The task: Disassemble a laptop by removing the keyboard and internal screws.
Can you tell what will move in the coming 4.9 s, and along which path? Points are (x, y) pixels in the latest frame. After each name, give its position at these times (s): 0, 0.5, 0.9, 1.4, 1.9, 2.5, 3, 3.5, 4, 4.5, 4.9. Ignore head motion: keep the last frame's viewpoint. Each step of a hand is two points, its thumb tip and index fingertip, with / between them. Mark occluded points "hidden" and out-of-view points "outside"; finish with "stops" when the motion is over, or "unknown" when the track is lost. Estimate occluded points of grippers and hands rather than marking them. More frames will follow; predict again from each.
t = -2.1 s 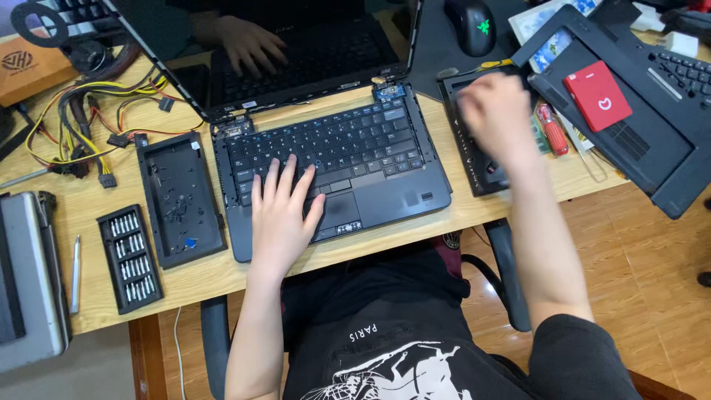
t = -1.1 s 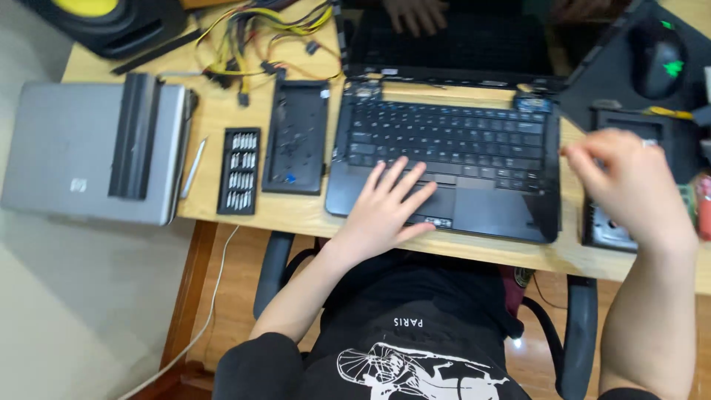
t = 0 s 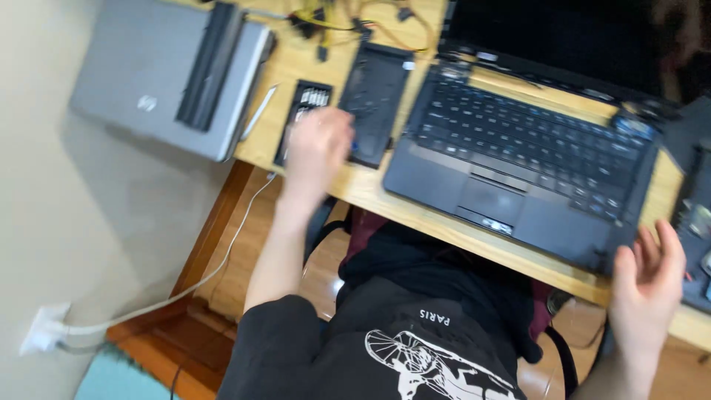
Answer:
silver precision screwdriver: (259, 112) (269, 106) (505, 251) (539, 260) (524, 254) hidden hidden (293, 124) stops
left hand: (348, 131)/(346, 122) (274, 96)/(268, 100) (497, 254)/(502, 238) (510, 258)/(524, 245) (500, 247)/(509, 238) (299, 77)/(295, 74) (305, 86)/(296, 94) (350, 102)/(341, 86) (458, 106)/(457, 89) (431, 93)/(448, 83) (442, 94)/(458, 83)
right hand: (619, 250)/(657, 225) (622, 249)/(654, 225) (525, 275)/(528, 249) (553, 265)/(544, 258) (544, 265)/(532, 257) (551, 254)/(553, 235) (548, 252)/(548, 234) (582, 239)/(573, 229) (648, 172)/(645, 155) (652, 168)/(643, 155) (636, 163)/(636, 142)

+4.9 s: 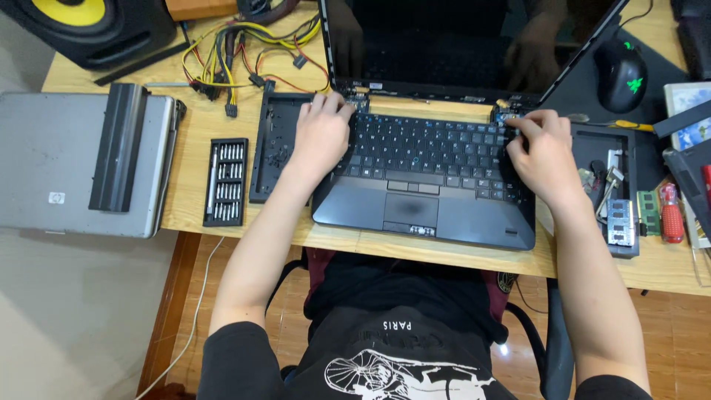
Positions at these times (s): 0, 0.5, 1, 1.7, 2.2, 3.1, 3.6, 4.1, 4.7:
left hand: (342, 123)/(353, 110) (350, 117)/(351, 109) (345, 109)/(347, 106) (379, 211)/(377, 178) (409, 247)/(404, 195) (407, 249)/(405, 194) (406, 247)/(404, 190) (406, 244)/(403, 191) (412, 244)/(410, 192)
right hand: (517, 140)/(510, 122) (509, 134)/(508, 124) (509, 133)/(509, 125) (485, 137)/(488, 125) (367, 130)/(358, 116) (365, 119)/(359, 109) (369, 115)/(361, 108) (372, 118)/(363, 111) (362, 125)/(367, 114)

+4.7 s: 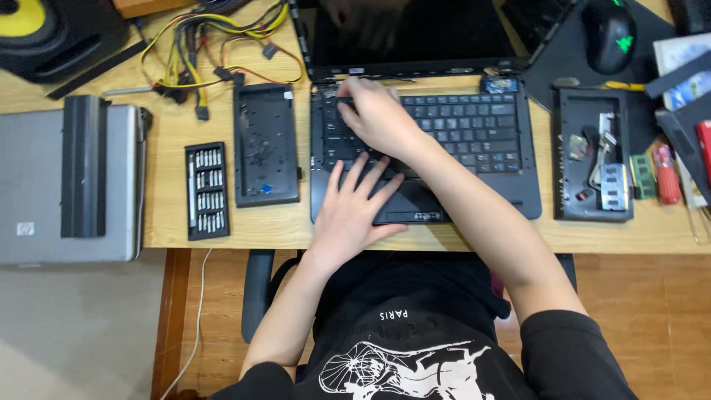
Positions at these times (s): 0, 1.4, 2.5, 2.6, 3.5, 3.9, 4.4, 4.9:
left hand: (405, 228)/(398, 175) (465, 98)/(454, 95) (468, 92)/(448, 89) (468, 92)/(448, 90) (482, 107)/(448, 94) (486, 101)/(452, 89) (479, 95)/(455, 84) (346, 108)/(330, 107)
right hand: (341, 108)/(345, 94) (537, 97)/(506, 92) (537, 121)/(520, 106) (540, 124)/(520, 106) (542, 157)/(524, 136) (542, 157)/(524, 137) (503, 124)/(513, 114) (494, 122)/(501, 119)

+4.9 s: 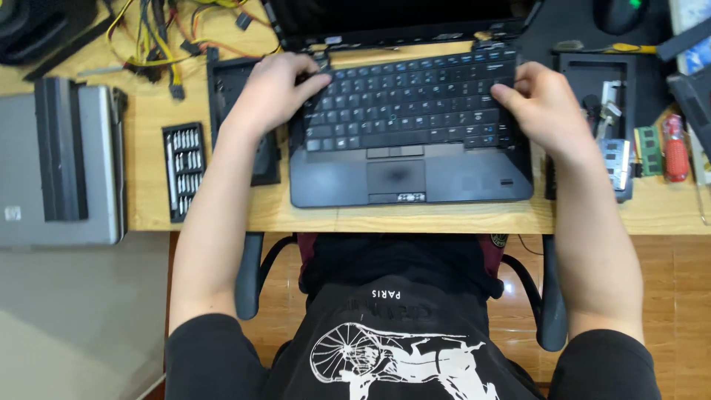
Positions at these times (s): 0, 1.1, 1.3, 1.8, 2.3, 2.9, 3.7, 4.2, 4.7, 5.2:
black laptop keyboard: (409, 102) (401, 86) (399, 83) (410, 71) (428, 152) (437, 223) (474, 222) (544, 230) outside hidden
left hand: (331, 79)/(314, 78) (322, 48)/(317, 32) (327, 63)/(320, 39) (332, 43)/(332, 37) (349, 168)/(369, 132) (426, 242)/(440, 225) (369, 219)/(348, 213) (397, 223)/(379, 204) (407, 191)/(409, 173) (412, 220)/(416, 179)
right hand: (495, 90)/(503, 87) (488, 76)/(500, 59) (486, 71)/(501, 53) (494, 63)/(513, 45) (510, 161)/(521, 155) (512, 241)/(529, 225) (581, 229)/(575, 223) (680, 236)/(674, 241) outside unknown

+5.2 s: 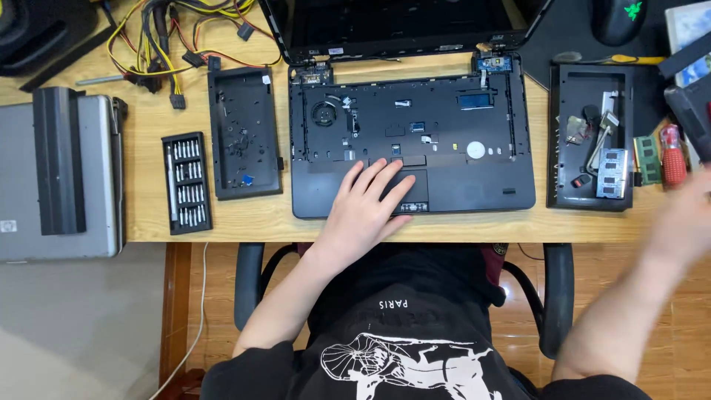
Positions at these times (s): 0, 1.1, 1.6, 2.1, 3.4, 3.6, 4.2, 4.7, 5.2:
silver precision screwdriver: (171, 184) (171, 184) (171, 184) (171, 184) hidden hidden (341, 218) (425, 205) (436, 200)
left hand: (408, 219)/(411, 179) (354, 150)/(346, 124) (359, 136)/(351, 119) (328, 131)/(323, 126) (169, 156)/(160, 147) (163, 152)/(154, 154) (317, 205)/(305, 207) (392, 201)/(394, 193) (389, 193)/(395, 186)

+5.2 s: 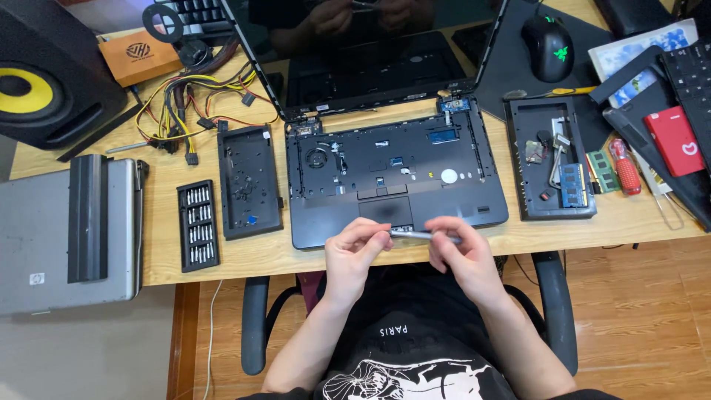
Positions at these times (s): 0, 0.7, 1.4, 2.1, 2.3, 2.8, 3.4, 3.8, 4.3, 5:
silver precision screwdriver: (422, 236) (431, 254) (449, 172) (423, 164) (425, 162) (416, 165) (420, 160) stops
left hand: (385, 235)/(390, 229) (390, 255)/(397, 252) (428, 232)/(421, 197) stops
right hand: (439, 236)/(425, 231) (454, 246)/(446, 246) (456, 174)/(457, 167) (435, 166)/(432, 160) (439, 166)/(438, 159) (419, 161)/(424, 153) (419, 145)/(437, 140) (418, 162)/(430, 143) (423, 157)/(421, 147) (416, 156)/(431, 145)

